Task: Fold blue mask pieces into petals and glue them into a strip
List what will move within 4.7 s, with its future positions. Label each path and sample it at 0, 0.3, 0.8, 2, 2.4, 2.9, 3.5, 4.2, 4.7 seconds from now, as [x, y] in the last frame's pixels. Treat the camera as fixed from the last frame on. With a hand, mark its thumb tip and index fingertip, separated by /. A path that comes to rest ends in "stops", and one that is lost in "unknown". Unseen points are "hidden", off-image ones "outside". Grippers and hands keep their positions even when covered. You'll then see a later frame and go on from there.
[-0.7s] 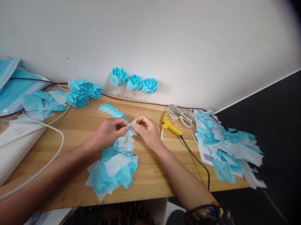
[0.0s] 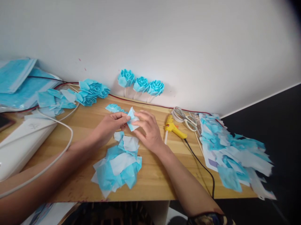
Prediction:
right hand: [136, 128]/[131, 125] [135, 127]/[134, 128] [137, 124]/[138, 124] [137, 124]/[139, 126] [136, 124]/[139, 126] [137, 123]/[136, 123] [140, 120]/[141, 125] [139, 121]/[141, 125] [138, 122]/[139, 125]

